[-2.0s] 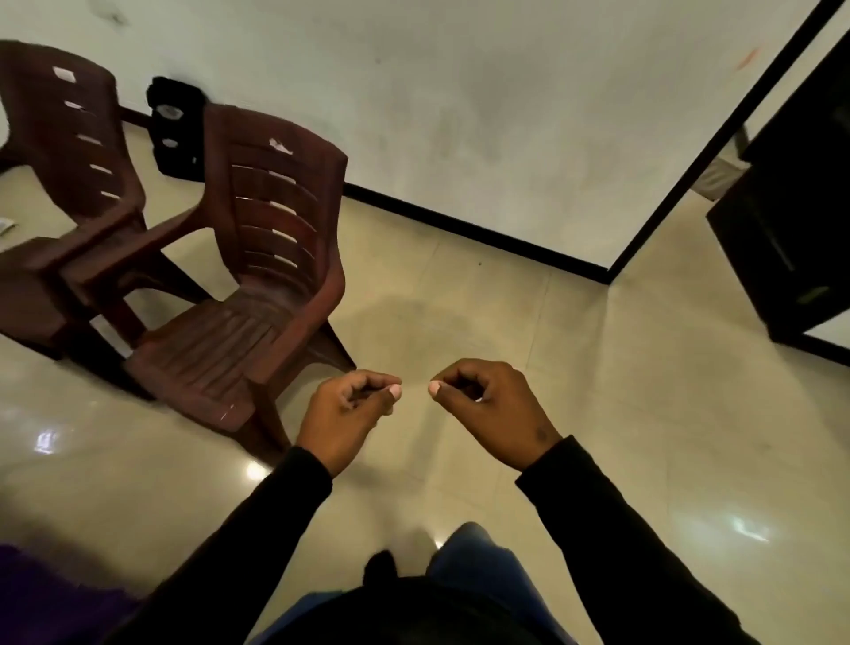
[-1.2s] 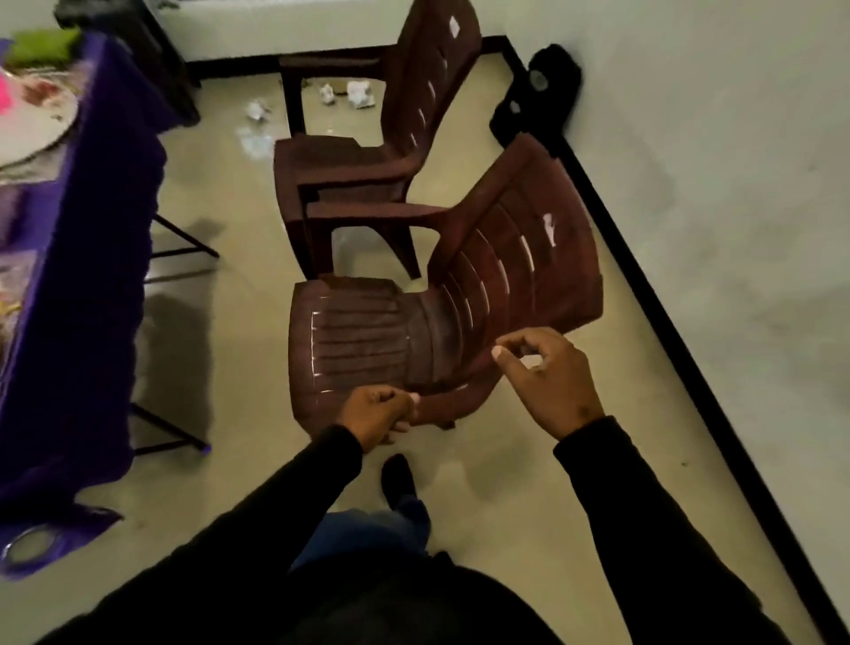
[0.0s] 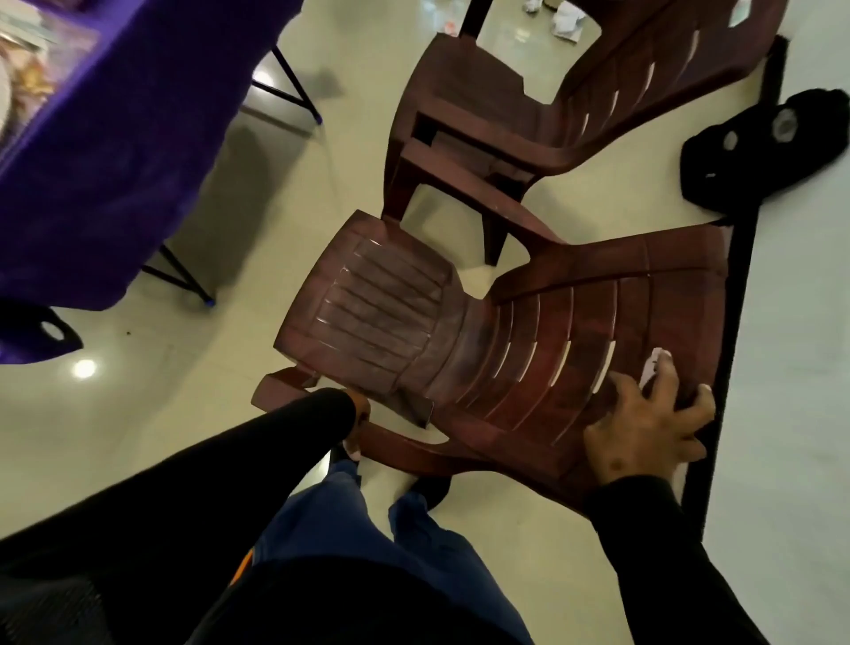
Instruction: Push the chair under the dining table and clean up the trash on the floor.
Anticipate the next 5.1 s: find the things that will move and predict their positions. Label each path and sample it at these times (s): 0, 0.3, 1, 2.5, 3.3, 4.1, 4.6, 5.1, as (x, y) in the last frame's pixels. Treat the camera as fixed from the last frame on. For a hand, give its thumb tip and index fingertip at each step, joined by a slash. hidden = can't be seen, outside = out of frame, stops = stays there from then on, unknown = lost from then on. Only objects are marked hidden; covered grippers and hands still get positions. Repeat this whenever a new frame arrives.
brown plastic armchair: (478, 346) (436, 321) (372, 296) (360, 284) (337, 272) (319, 278) (314, 278) (312, 279)
left hand: (359, 446)/(355, 421) (315, 419)/(310, 390) (319, 317)/(314, 308) (516, 306)/(478, 281) (457, 371)/(445, 329) (417, 363)/(400, 344) (403, 349)/(390, 343) (411, 341)/(396, 347)
right hand: (606, 429)/(606, 392) (538, 398)/(540, 361) (398, 327)/(413, 312) (539, 276)/(499, 254) (500, 209)/(483, 211) (480, 234)/(457, 231) (470, 230)/(447, 231) (471, 225)/(453, 232)

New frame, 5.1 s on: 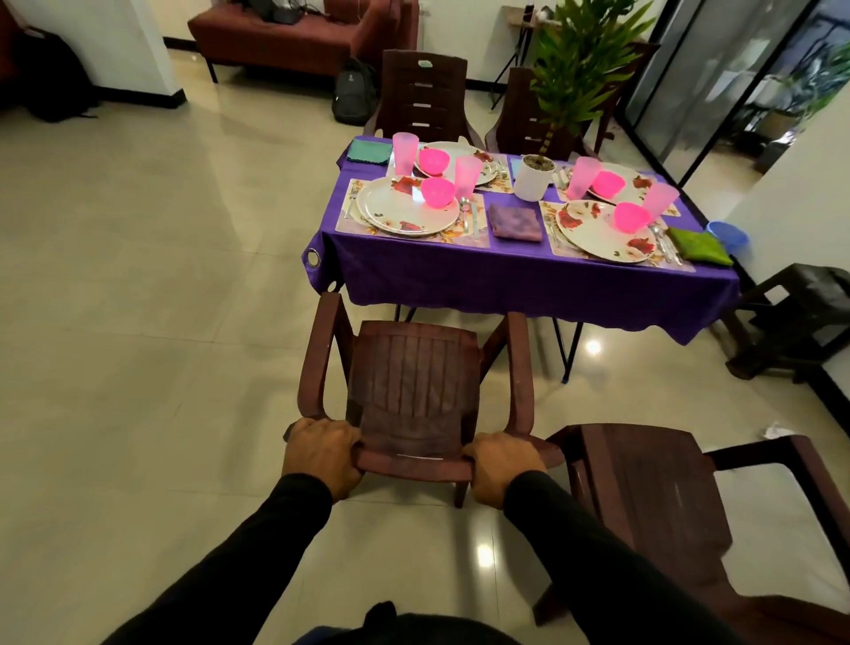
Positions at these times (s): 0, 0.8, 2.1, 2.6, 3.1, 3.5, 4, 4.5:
brown plastic armchair: (414, 406) (387, 397) stops
brown plastic armchair: (677, 539) (677, 539) (784, 607) (759, 523) (732, 458) (720, 456) (690, 433) (681, 435)
left hand: (362, 462)/(356, 455) (590, 486)/(569, 434) outside outside (823, 548)/(804, 517) (825, 541)/(793, 514) (758, 508)/(734, 481) (759, 510)/(729, 488)
right hand: (475, 477)/(466, 467) (599, 457)/(596, 447) outside outside outside outside (843, 524)/(809, 497) (830, 519)/(793, 488)

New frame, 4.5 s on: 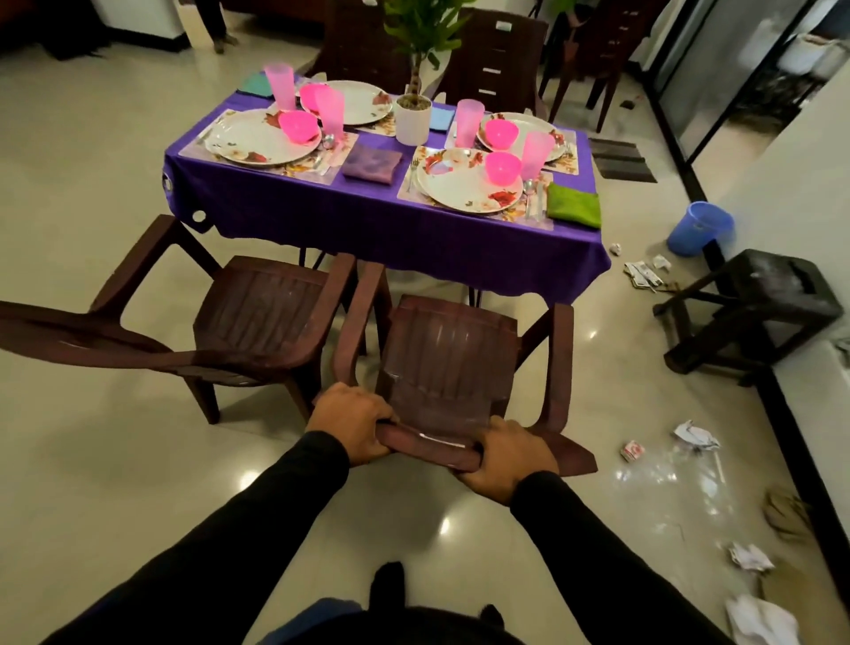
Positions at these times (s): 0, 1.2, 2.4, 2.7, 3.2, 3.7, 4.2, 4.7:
brown plastic armchair: (445, 386) (448, 379) (327, 412) stops
left hand: (394, 445)/(393, 424) (431, 431)/(410, 405) (738, 396)/(728, 391) (712, 332)/(705, 329) (752, 185)/(746, 186) (701, 117)/(692, 120) (624, 72)/(622, 72) (584, 53)/(580, 57)
right hand: (449, 461)/(463, 435) (451, 450)/(474, 448) (772, 386)/(769, 392) (782, 296)/(782, 302) (815, 189)/(809, 192) (723, 104)/(719, 111) (641, 54)/(642, 56) (583, 42)/(584, 44)

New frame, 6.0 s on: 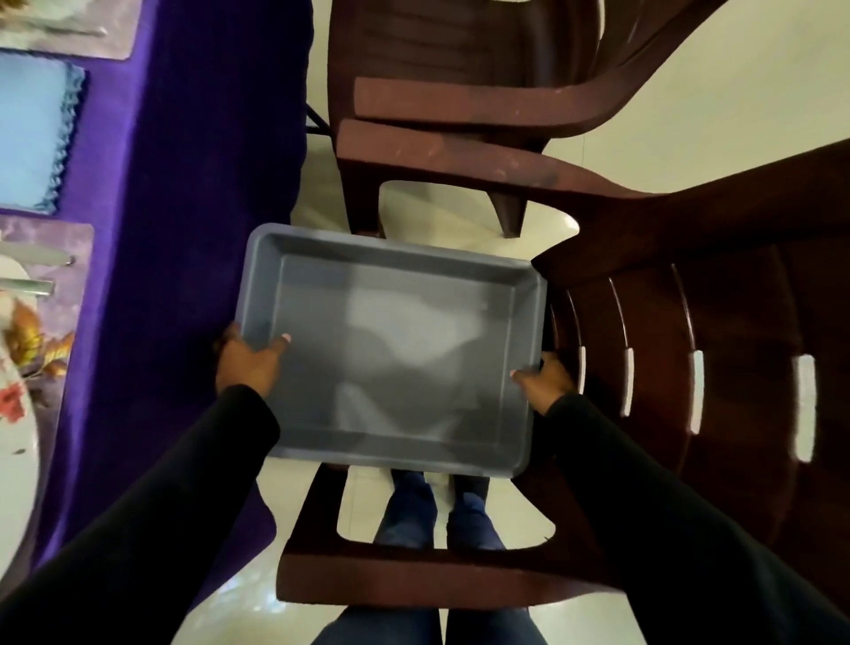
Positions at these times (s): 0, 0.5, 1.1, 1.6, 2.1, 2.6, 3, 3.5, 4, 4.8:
gray plastic tray: (392, 348) (411, 369) (494, 440) outside hidden outside outside outside outside outside
left hand: (287, 338)/(249, 331) (234, 349)/(220, 348) outside unknown
right hand: (513, 376)/(528, 363) (592, 379)/(585, 361) outside outside unknown

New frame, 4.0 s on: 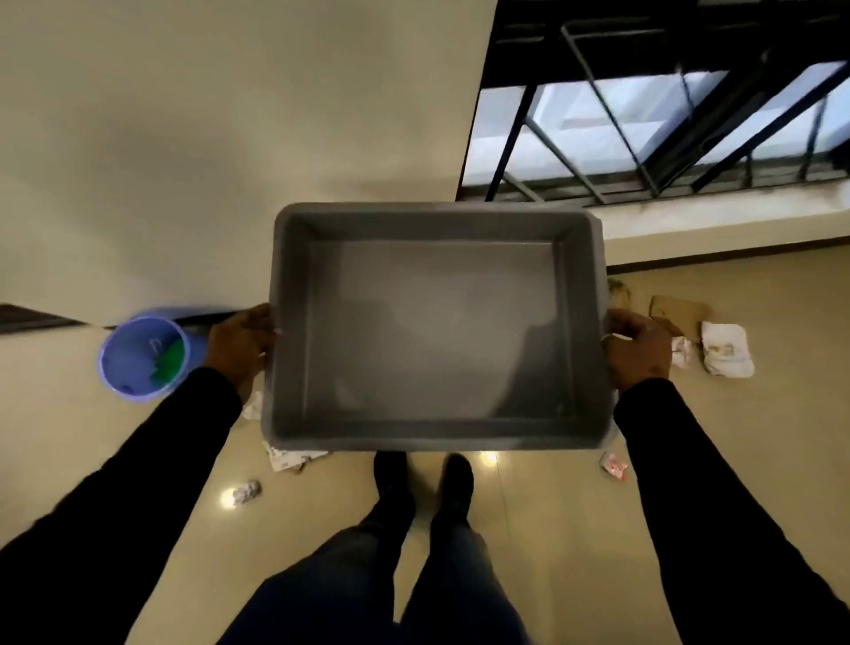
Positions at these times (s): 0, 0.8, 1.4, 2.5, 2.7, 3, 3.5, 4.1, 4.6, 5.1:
gray plastic tray: (438, 326) (420, 324) (421, 322) (408, 315) stops
left hand: (276, 341)/(287, 318) (305, 356)/(302, 329) (308, 350)/(295, 327) (285, 394)/(273, 361) (251, 457)/(231, 422) (230, 448)/(213, 411) (611, 460)/(615, 425) (823, 498)/(819, 475) (657, 449)/(651, 440) (590, 402)/(550, 386)
right hand: (604, 341)/(606, 312) (532, 306)/(531, 293) (527, 307)/(534, 292) (434, 288)/(440, 304) (375, 323)/(387, 342) (357, 339)/(370, 361) (746, 485)/(733, 492) outside (701, 458)/(711, 458) (616, 464)/(635, 481)

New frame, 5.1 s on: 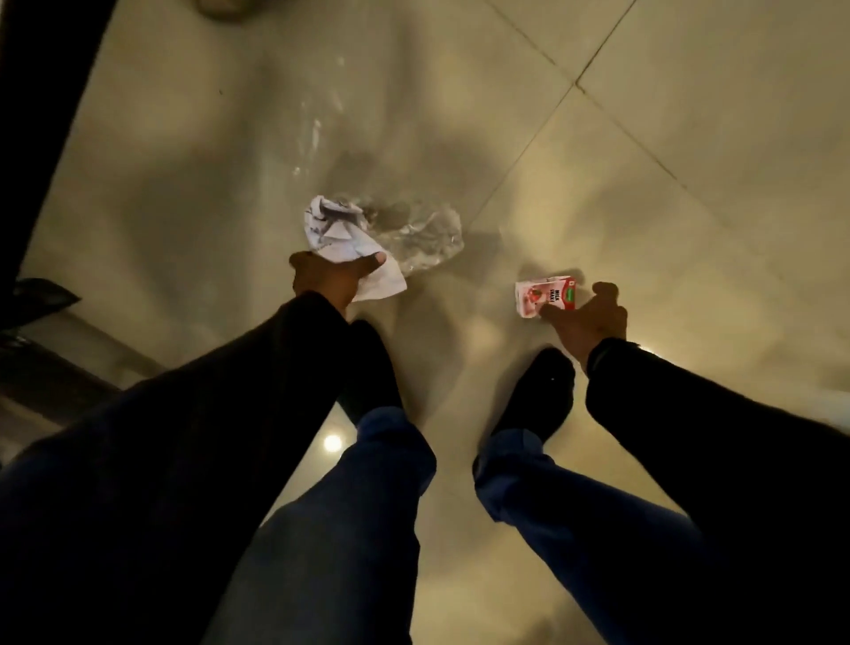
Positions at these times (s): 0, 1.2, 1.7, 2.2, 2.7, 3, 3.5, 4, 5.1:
crumpled white paper with clear plastic: (352, 246) hidden outside outside outside hidden hidden hidden hidden
small red and white carton: (545, 295) hidden outside outside outside hidden hidden hidden hidden
crumpled brown paper bag: (228, 7) (228, 7) (228, 7) outside (243, 55) hidden hidden hidden outside

